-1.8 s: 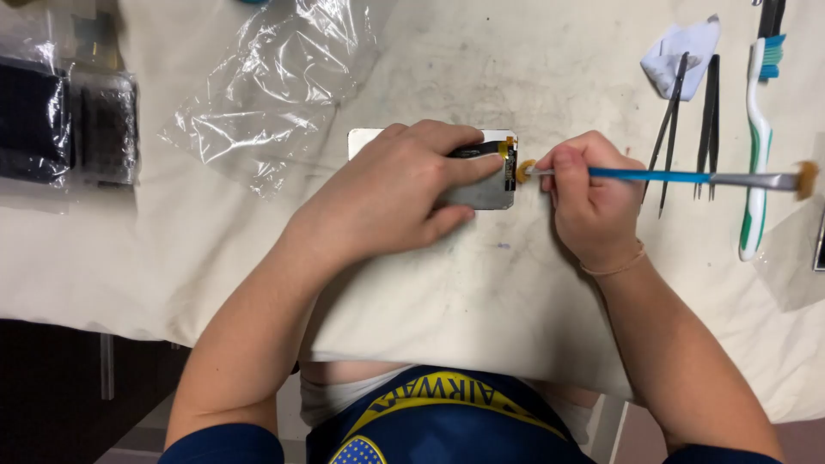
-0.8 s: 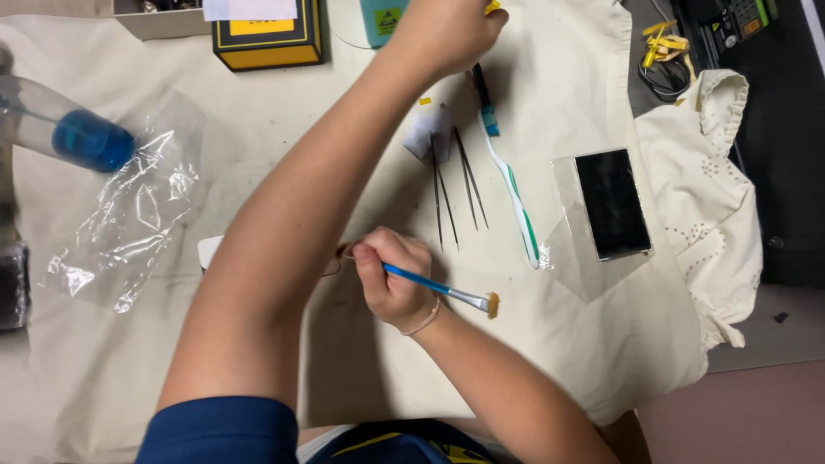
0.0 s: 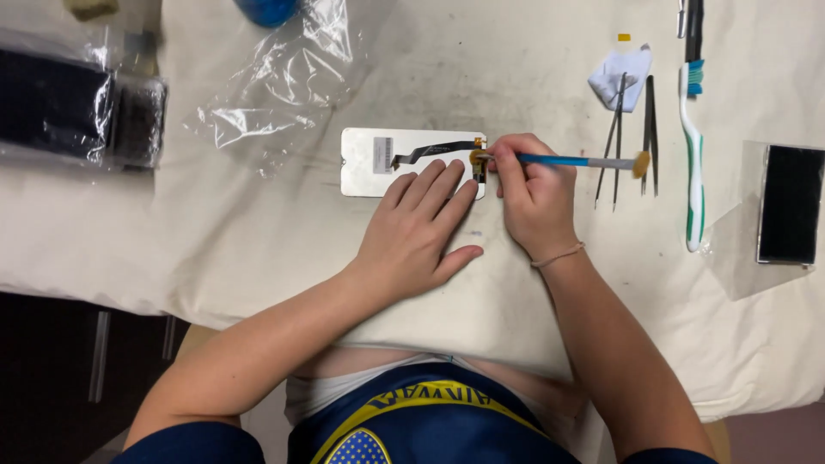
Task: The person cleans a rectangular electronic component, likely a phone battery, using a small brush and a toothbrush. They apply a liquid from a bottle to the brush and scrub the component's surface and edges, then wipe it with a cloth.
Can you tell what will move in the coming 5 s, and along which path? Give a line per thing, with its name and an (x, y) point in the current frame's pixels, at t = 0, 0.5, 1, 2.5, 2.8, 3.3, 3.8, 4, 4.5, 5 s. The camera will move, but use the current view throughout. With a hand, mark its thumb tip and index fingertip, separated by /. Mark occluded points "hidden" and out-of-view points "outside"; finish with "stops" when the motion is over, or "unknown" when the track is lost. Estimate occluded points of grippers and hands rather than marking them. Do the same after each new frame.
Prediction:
blue double-ended brush: (559, 160) (564, 154) (546, 151) (468, 134) (441, 130) (461, 135) (483, 130) (490, 124) (541, 132) (563, 128)
phone screen panel with flex cable: (414, 164) (404, 160) (401, 161) (372, 157) (372, 154) (366, 150) (372, 154) (376, 154) (381, 154) (391, 152)
left hand: (485, 247)/(474, 185) (483, 242)/(471, 190) (481, 243)/(472, 190) (401, 219)/(376, 158) (388, 207)/(376, 163) (386, 195)/(377, 161) stops
right hand: (502, 145)/(491, 153) (504, 142)/(493, 161) (485, 134)/(477, 149) (412, 135)/(415, 154) (384, 136)/(389, 152) (401, 136)/(405, 152) (414, 129)/(418, 150) (425, 125)/(430, 146) (470, 126)/(465, 146) (494, 118)/(488, 140)

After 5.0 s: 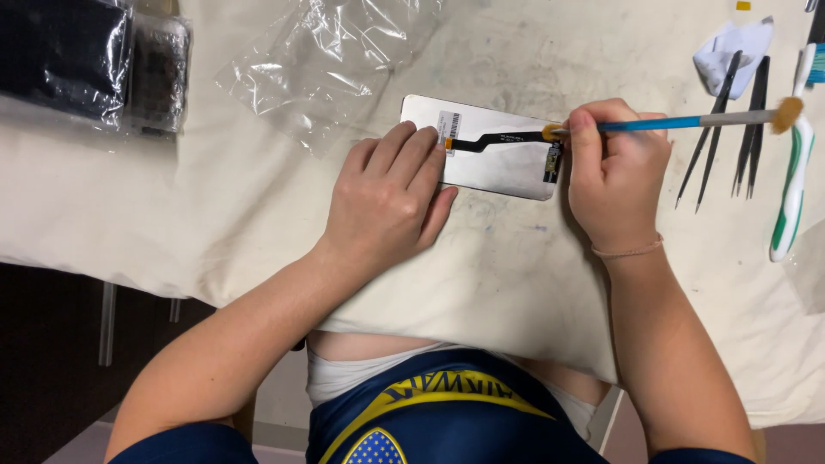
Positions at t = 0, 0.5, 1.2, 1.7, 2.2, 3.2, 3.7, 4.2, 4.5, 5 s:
blue double-ended brush: (668, 124) (673, 165) (646, 194) (651, 190) (762, 167) (749, 155) (717, 176) (684, 171) (678, 167) (674, 166)
left hand: (453, 183)/(442, 146) (453, 182)/(440, 148) (506, 192)/(437, 169) (508, 181)/(437, 172) (498, 176)/(436, 128) (574, 274)/(571, 169) (537, 262)/(571, 176) (529, 273)/(564, 193) (526, 281)/(566, 195) (527, 281)/(570, 194)
right hand: (583, 105)/(569, 130) (592, 144)/(578, 168) (570, 175)/(559, 196) (578, 163)/(563, 184) (675, 125)/(645, 139) (621, 178)/(615, 185) (624, 140)/(616, 138) (598, 152)/(586, 154) (595, 150)/(585, 156) (583, 173)/(579, 182)

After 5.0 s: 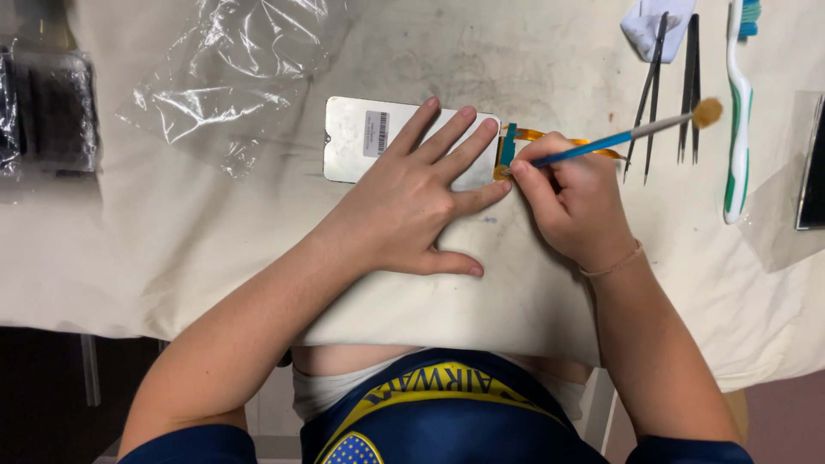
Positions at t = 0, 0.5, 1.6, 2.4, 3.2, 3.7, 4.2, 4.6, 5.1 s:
blue double-ended brush: (608, 142) (616, 140) (617, 154) (676, 140) (717, 173) (720, 190) (733, 179) (680, 168) (650, 165)
left hand: (480, 277)/(512, 182) (480, 272)/(509, 184) (483, 280)/(502, 184) (487, 279)/(499, 189) (561, 246)/(559, 140) (567, 259)/(576, 156) (575, 258)/(574, 157) (574, 267)/(562, 167) (480, 196)/(487, 137)
right hand: (521, 160)/(520, 169) (534, 123)/(524, 126) (538, 128)/(525, 130) (583, 130)/(568, 143) (628, 150)/(615, 152) (641, 162)/(625, 166) (642, 160)/(628, 164) (603, 150)/(589, 155) (577, 143)/(564, 146)

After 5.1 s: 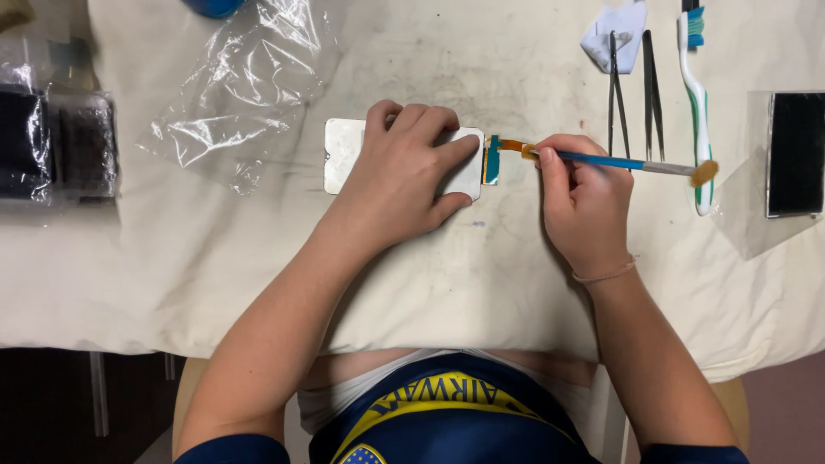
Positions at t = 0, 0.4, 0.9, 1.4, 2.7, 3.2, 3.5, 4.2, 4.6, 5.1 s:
blue double-ended brush: (619, 162) (575, 142) (570, 160) (567, 135) (663, 144) outside outside outside outside outside
phone screen panel with flex cable: (404, 159) (402, 159) (402, 158) (400, 158) (404, 160) (411, 155) (451, 174) (448, 156) (447, 154) (449, 145)
left hand: (468, 202)/(470, 146) (453, 178)/(456, 159) (450, 198)/(457, 146) (450, 197)/(458, 147) (452, 196)/(457, 144) (428, 197)/(405, 139) (494, 180)/(412, 78) (495, 160)/(411, 53) (497, 159)/(412, 50) (507, 81)/outside
right hand: (551, 147)/(541, 151) (512, 137)/(500, 139) (506, 169)/(500, 177) (504, 136)/(500, 143) (589, 145)/(575, 150) outside outside outside outside outside

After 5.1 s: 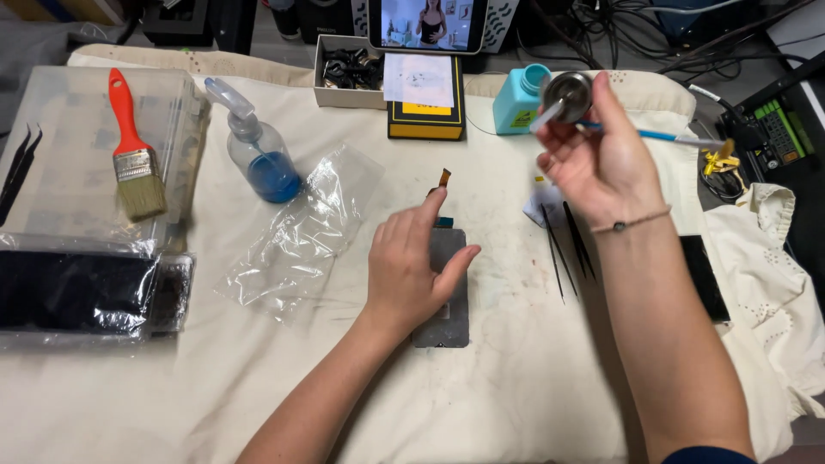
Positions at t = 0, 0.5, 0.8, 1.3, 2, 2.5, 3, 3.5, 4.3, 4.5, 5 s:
blue double-ended brush: (644, 134) (557, 198) (653, 163) (685, 172) (654, 228) (688, 198) (635, 244) (637, 195) (587, 50) (567, 45) (555, 55)
metal pump cap with tube: (566, 98) (477, 184) (459, 176) (467, 184) (467, 189) (466, 187) (484, 218) (467, 195) (317, 142) (255, 135) (255, 134)
left hand: (474, 245)/(439, 196) (490, 209)/(483, 153) (472, 200)/(453, 143) (471, 205)/(460, 162) (452, 212)/(458, 165) (449, 202)/(462, 161) (500, 243)/(501, 222) (477, 222)/(493, 177) (335, 174)/(341, 117) (274, 164)/(279, 101) (278, 163)/(277, 100)
right hand: (606, 74)/(547, 90) (505, 162)/(457, 179) (588, 151)/(564, 139) (619, 160)/(590, 166) (582, 170)/(566, 163) (615, 152)/(594, 149) (572, 194)/(559, 180) (562, 171)/(537, 170) (575, 56)/(553, 71) (547, 72)/(550, 62) (543, 73)/(542, 69)

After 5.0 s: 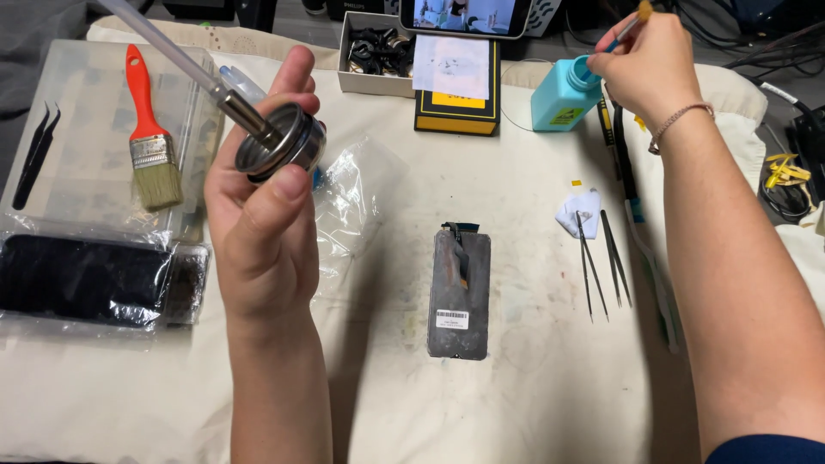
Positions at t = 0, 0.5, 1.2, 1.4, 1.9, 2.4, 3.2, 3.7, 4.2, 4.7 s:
blue double-ended brush: (616, 41) (688, 29) (625, 47) (602, 49) (613, 48) (686, 35) (636, 25) (669, 26) (675, 81) (695, 129)
metal pump cap with tube: (281, 143) (302, 147) (331, 156) (325, 155) (325, 159) (337, 156) (342, 144) (357, 150) (400, 124) (590, 22)
left hand: (306, 180)/(308, 103) (323, 185)/(329, 111) (353, 193)/(362, 122) (349, 194)/(359, 124) (347, 198)/(357, 124) (362, 192)/(366, 115) (393, 168)/(299, 130) (405, 176)/(319, 134) (432, 152)/(379, 95) (610, 46)/outside
right hand: (599, 61)/(599, 56) (723, 10)/(713, 17) (633, 17)/(634, 33) (578, 63)/(586, 54) (590, 49)/(596, 54) outside/(702, 27) (625, 5)/(638, 21) outside/(675, 26) (708, 78)/(691, 87) (702, 142)/(695, 142)

